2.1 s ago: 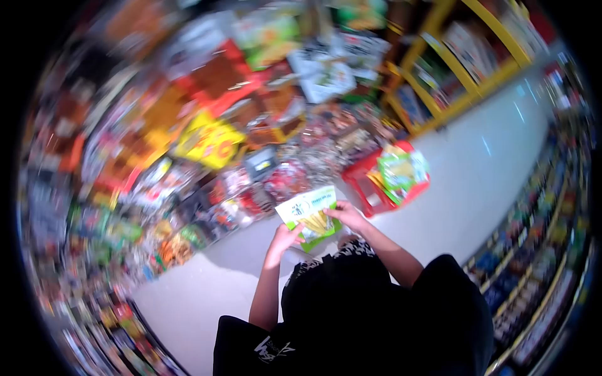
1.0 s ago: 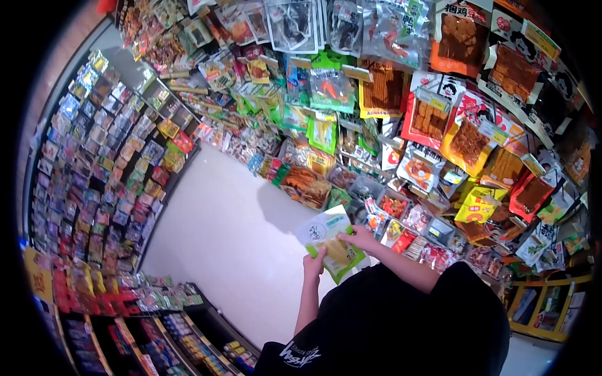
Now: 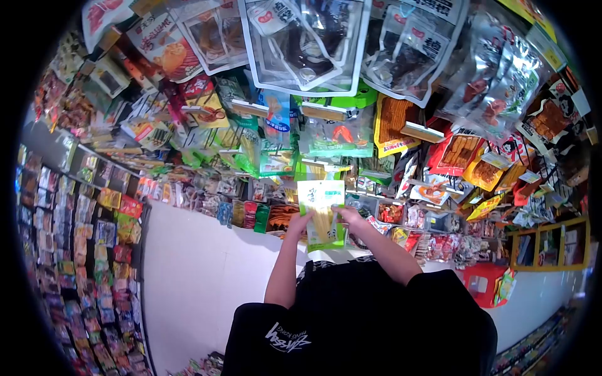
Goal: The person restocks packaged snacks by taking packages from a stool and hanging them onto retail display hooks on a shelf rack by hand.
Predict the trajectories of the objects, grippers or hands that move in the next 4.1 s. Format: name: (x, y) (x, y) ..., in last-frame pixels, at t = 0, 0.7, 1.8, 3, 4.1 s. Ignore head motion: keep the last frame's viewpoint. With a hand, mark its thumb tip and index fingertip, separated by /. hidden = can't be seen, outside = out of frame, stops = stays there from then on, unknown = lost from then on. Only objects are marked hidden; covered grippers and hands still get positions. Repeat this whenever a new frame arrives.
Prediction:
green and white bamboo shoot packet: (323, 214) (318, 187) (317, 188) (318, 177) (318, 177)
left hand: (313, 212)/(312, 216) (303, 183)/(302, 192) (304, 178)/(303, 185) (303, 191)/(299, 189) (434, 301)/(430, 299)
right hand: (332, 207)/(334, 208) (324, 186)/(325, 189) (325, 181)/(327, 185) (355, 225)/(357, 225) (395, 356)/(392, 354)

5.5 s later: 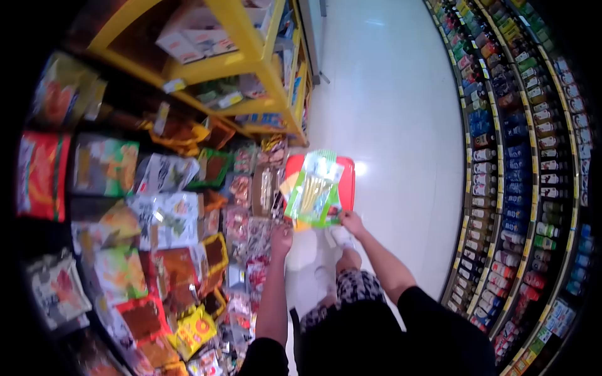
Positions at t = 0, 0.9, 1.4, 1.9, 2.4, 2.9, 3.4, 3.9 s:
green and white bamboo shoot packet: (314, 190) (280, 279) outside outside outside outside outside outside
left hand: (289, 231)/(287, 225) (284, 301)/(277, 299) outside outside outside outside outside outside
right hand: (337, 215)/(337, 217) (289, 290)/(290, 277) outside outside outside outside outside outside

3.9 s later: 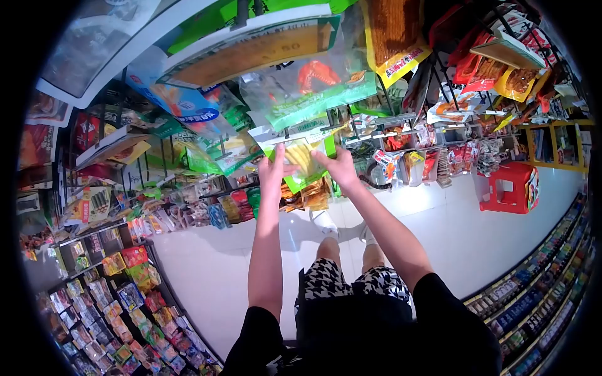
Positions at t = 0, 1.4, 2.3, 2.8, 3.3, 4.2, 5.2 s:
green and white bamboo shoot packet: (299, 155) (292, 139) (294, 133) stops
left hand: (282, 145)/(280, 153) (278, 121)/(270, 118) (317, 254)/(317, 249) (329, 257)/(328, 258) (456, 281)/(446, 289) (508, 248)/(504, 253) (536, 207)/(535, 211)
right hand: (316, 154)/(320, 152) (297, 120)/(304, 119) (338, 227)/(344, 214) (419, 289)/(417, 287) (431, 311)/(429, 309) (494, 292)/(492, 292) (531, 243)/(528, 243)

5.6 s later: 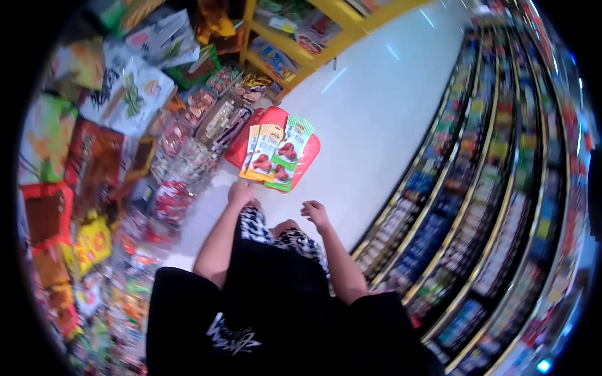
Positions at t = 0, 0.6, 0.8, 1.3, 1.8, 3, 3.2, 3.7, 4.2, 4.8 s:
green striped snack packet: (293, 141) (292, 144) (293, 142) (289, 139) (305, 166) (274, 352) (252, 367) outside outside outside
left hand: (252, 184)/(250, 190) (271, 159)/(269, 151) (279, 154)/(270, 147) (290, 152)/(279, 149) (305, 193)/(301, 193) (289, 372)/(289, 368) outside outside outside outside
right hand: (305, 204)/(303, 205) (305, 159)/(303, 159) (305, 156)/(302, 157) (300, 148)/(300, 148) (318, 182)/(313, 179) (279, 369)/(277, 365) outside outside outside outside

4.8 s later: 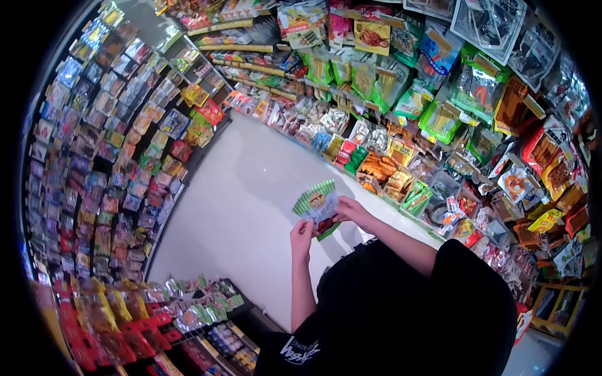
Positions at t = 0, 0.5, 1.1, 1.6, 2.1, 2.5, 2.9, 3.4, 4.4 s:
green striped snack packet: (319, 210) (330, 150) (322, 120) (340, 121) (352, 113) (356, 107) stops
left hand: (312, 223)/(315, 225) (318, 153)/(322, 159) (308, 117)/(310, 123) (327, 117)/(329, 118) (344, 110)/(345, 111) (345, 102)/(347, 104) (345, 103)/(347, 104) (347, 108)/(346, 103) (283, 168)/(284, 171)
right hand: (337, 208)/(332, 204) (343, 150)/(342, 153) (319, 120)/(322, 121) (339, 124)/(340, 124) (353, 114)/(353, 116) (357, 108)/(358, 109) (356, 108)/(356, 110) (358, 107)/(358, 109) (333, 178)/(334, 181)

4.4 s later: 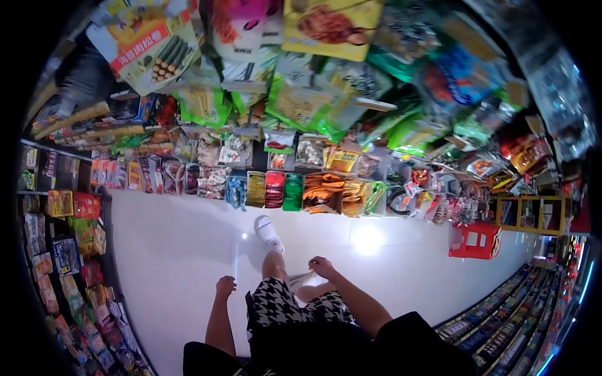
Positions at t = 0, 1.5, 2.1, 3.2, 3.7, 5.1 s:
orange striped snack packets: hidden (499, 240) (499, 240) (499, 240) (500, 238) (510, 270)
left hand: (233, 278)/(235, 279) (472, 276)/(468, 276) (494, 257)/(491, 258) (510, 238)/(507, 239) (505, 237)/(504, 238) (519, 281)/(515, 280)
right hand: (309, 264)/(309, 264) (454, 334)/(452, 332) (482, 306)/(481, 304) (514, 259)/(512, 258) (508, 244)/(506, 243) (515, 279)/(514, 277)

